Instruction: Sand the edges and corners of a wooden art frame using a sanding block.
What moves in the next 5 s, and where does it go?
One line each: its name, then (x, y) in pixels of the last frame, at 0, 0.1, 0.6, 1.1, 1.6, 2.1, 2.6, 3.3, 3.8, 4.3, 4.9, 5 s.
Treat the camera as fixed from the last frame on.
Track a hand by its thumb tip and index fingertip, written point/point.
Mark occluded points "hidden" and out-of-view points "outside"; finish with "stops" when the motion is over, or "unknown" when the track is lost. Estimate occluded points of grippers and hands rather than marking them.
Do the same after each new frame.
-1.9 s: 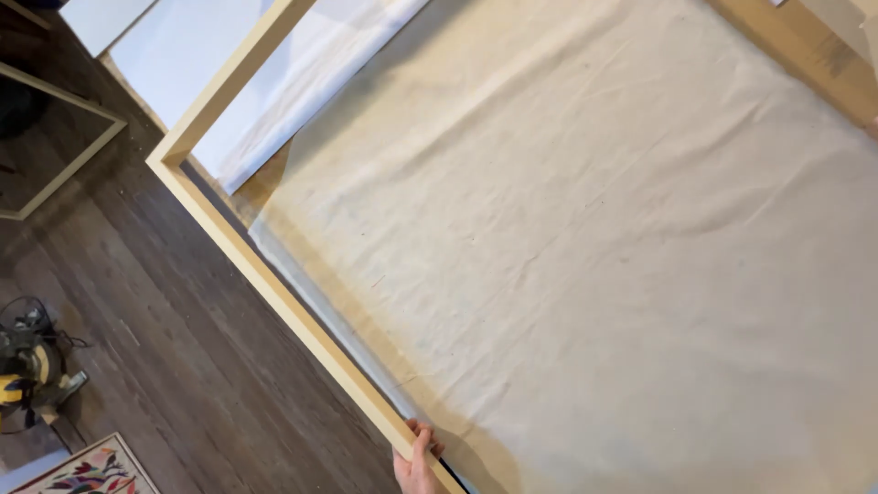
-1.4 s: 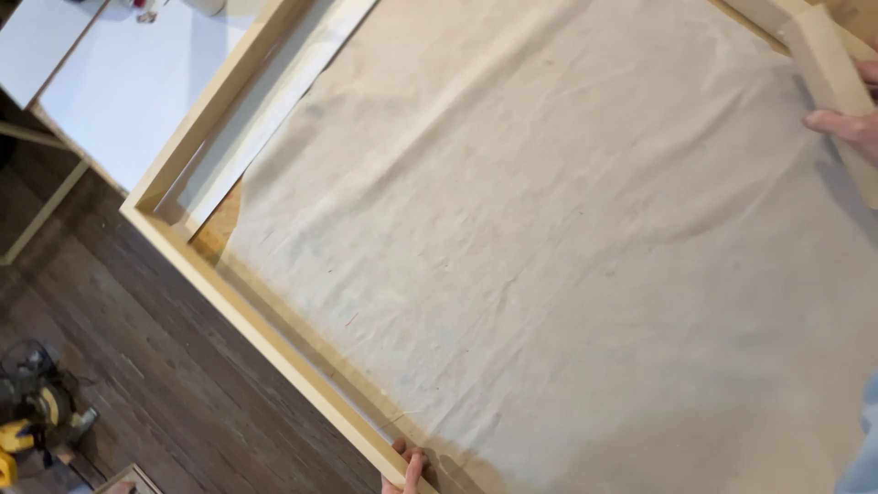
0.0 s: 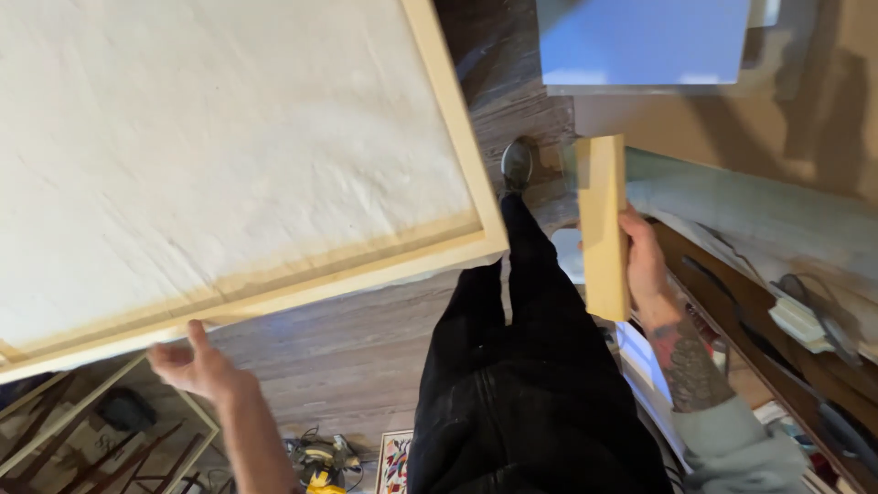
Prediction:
large light wooden art frame: (370, 272) (376, 276) (349, 290) (384, 285) (384, 285) (384, 285) (347, 285) (352, 287) (354, 288) (349, 291) stops
tan sanding block: (602, 226) (606, 236) (577, 265) (618, 286) (609, 304) (588, 307) (483, 263) (471, 256) (473, 261) (480, 265) (479, 253) (450, 277)
left hand: (194, 321)/(156, 335) (256, 297)/(220, 296) (425, 291)/(428, 259) (518, 363)/(528, 335) (478, 311)/(464, 280) (486, 324)/(501, 292) (392, 301)/(386, 283) (395, 310)/(388, 290) stops
right hand: (628, 215)/(594, 201) (626, 218)/(594, 207) (590, 269)/(581, 229) (625, 288)/(619, 268) (620, 303)/(620, 274) (590, 320)/(601, 282) (490, 293)/(473, 269) (476, 286)/(457, 266) (472, 286)/(452, 263) (480, 284)/(459, 263) (477, 284)/(460, 262) (462, 297)/(440, 275)

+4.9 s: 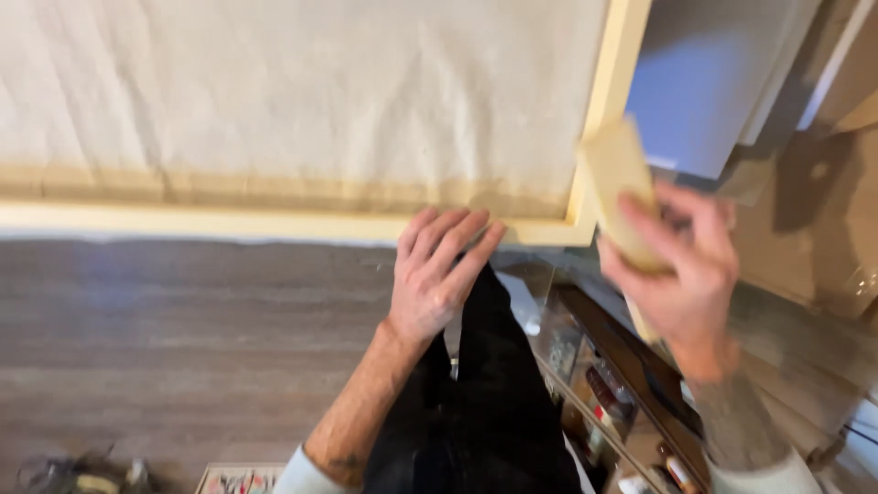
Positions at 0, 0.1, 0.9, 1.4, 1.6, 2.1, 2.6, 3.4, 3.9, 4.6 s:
large light wooden art frame: (377, 228) (371, 226) (378, 219) (376, 227) (372, 233) (373, 234) (377, 222) (373, 228) (352, 235) (548, 136)
tan sanding block: (627, 213) (572, 233) (584, 210) (617, 212) (599, 244) (566, 238) (600, 210) (621, 226) (563, 264) (626, 290)
left hand: (472, 254)/(492, 221) (474, 255)/(493, 222) (473, 256)/(493, 221) (470, 254)/(490, 221) (473, 248)/(492, 218) (474, 252)/(494, 222) (475, 251)/(492, 222) (473, 243)/(491, 215) (481, 244)/(491, 216) (635, 11)/outside
right hand: (591, 252)/(607, 215) (565, 264)/(575, 224) (567, 252)/(580, 213) (581, 245)/(598, 205) (583, 271)/(594, 233) (565, 270)/(574, 234) (576, 255)/(586, 215) (595, 256)/(604, 218) (579, 309)/(584, 271) (639, 298)/(623, 262)

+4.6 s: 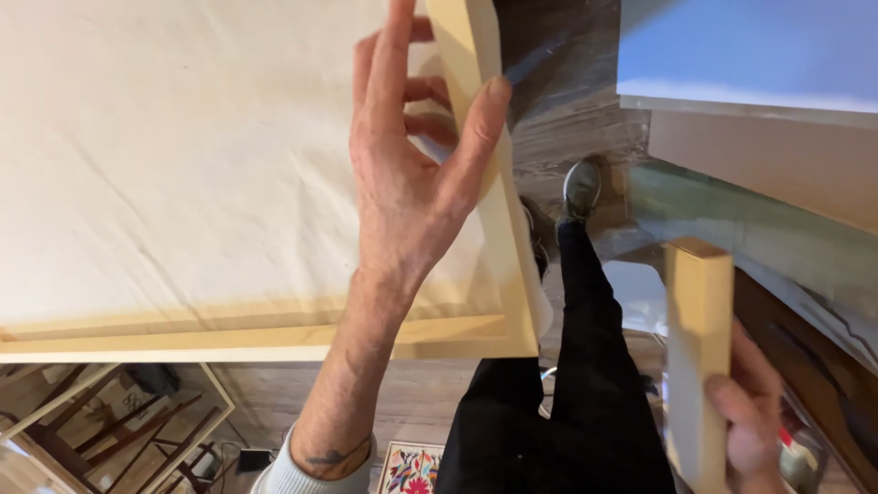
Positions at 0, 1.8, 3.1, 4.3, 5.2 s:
large light wooden art frame: (501, 220) (484, 220) (505, 239) (497, 169) (501, 181)
tan sanding block: (698, 364) (522, 180) (500, 105) (556, 322) (557, 348)
left hand: (494, 101)/outside (416, 8)/(424, 32) outside outside outside
right hand: (712, 383)/(699, 317) (529, 244)/(553, 174) (504, 193)/(532, 125) (562, 354)/(576, 298) (549, 342)/(552, 292)

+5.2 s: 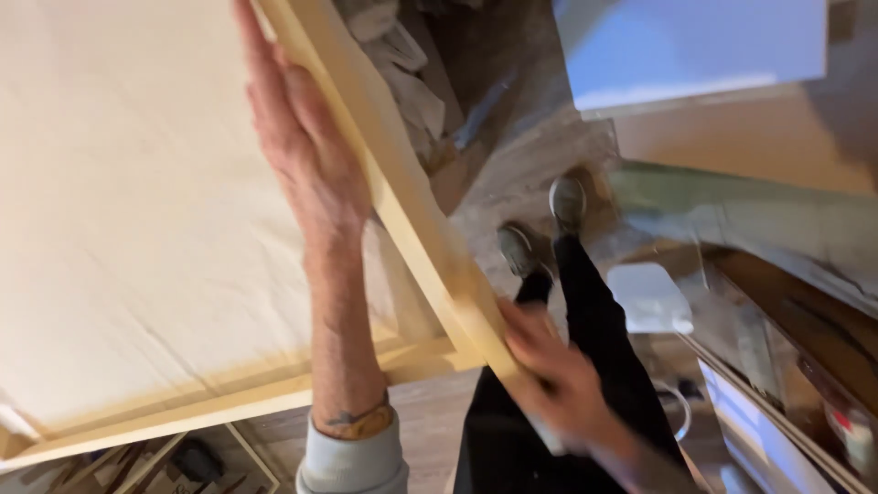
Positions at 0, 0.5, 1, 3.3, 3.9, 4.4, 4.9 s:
large light wooden art frame: (401, 206) (401, 203) (402, 214) hidden hidden (388, 177) (408, 213)
tan sanding block: (497, 343) (505, 350) (503, 356) (500, 330) (432, 206) (451, 269) (500, 340)
left hand: (288, 74)/(240, 8) (290, 64)/(251, 5) (293, 83)/(263, 28) unknown
right hand: (491, 340)/(482, 293) (505, 362)/(498, 316) (506, 366)/(499, 316) (507, 360)/(512, 292) (468, 263)/(463, 212) (481, 319)/(474, 280) (518, 382)/(519, 354)

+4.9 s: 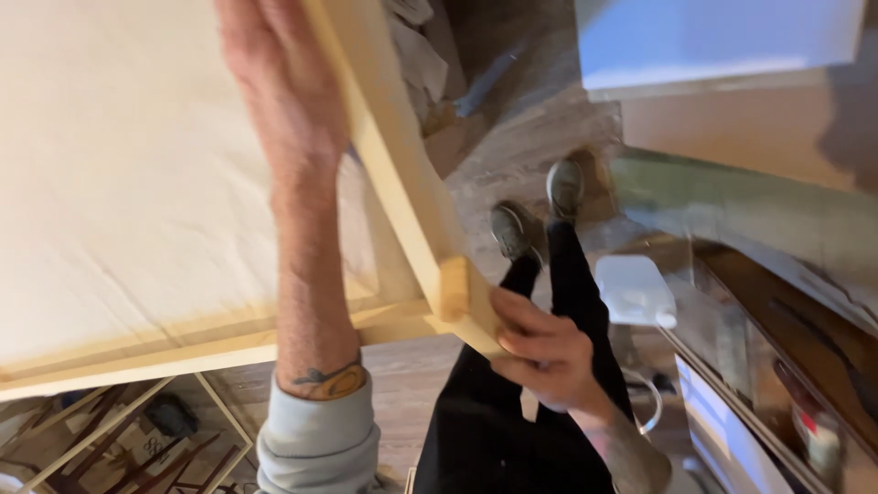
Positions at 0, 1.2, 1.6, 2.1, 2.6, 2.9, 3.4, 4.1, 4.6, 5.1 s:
large light wooden art frame: (395, 172) (390, 158) (390, 158) (381, 125) (368, 84) (319, 3) outside outside outside outside
tan sanding block: (480, 318) (651, 352) (577, 347) (470, 307) (448, 248) (379, 126) (355, 14) (399, 147) (441, 210) (442, 198)
left hand: outside (478, 361)/(455, 253) (465, 362)/(506, 336) outside outside outside outside outside outside outside
right hand: (496, 364)/(499, 335) (657, 379)/(680, 348) (590, 373)/(602, 330) (485, 322)/(478, 283) (449, 246)/(442, 202) (417, 119)/(398, 50) (409, 105)/(399, 28) (426, 199)/(416, 100) (453, 225)/(449, 161) (461, 248)/(456, 185)

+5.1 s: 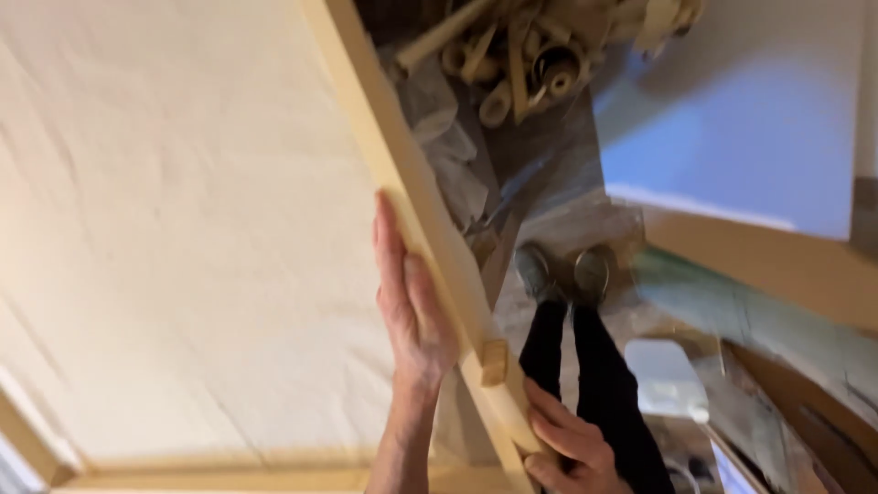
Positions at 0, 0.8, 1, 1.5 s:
large light wooden art frame: (414, 206) (420, 246) (416, 225) (396, 189)
tan sanding block: (508, 405) (404, 145) (505, 400) (467, 319)
right hand: (524, 448)/(519, 399) (419, 192)/(414, 137) (526, 446)/(524, 410) (486, 347)/(470, 298)

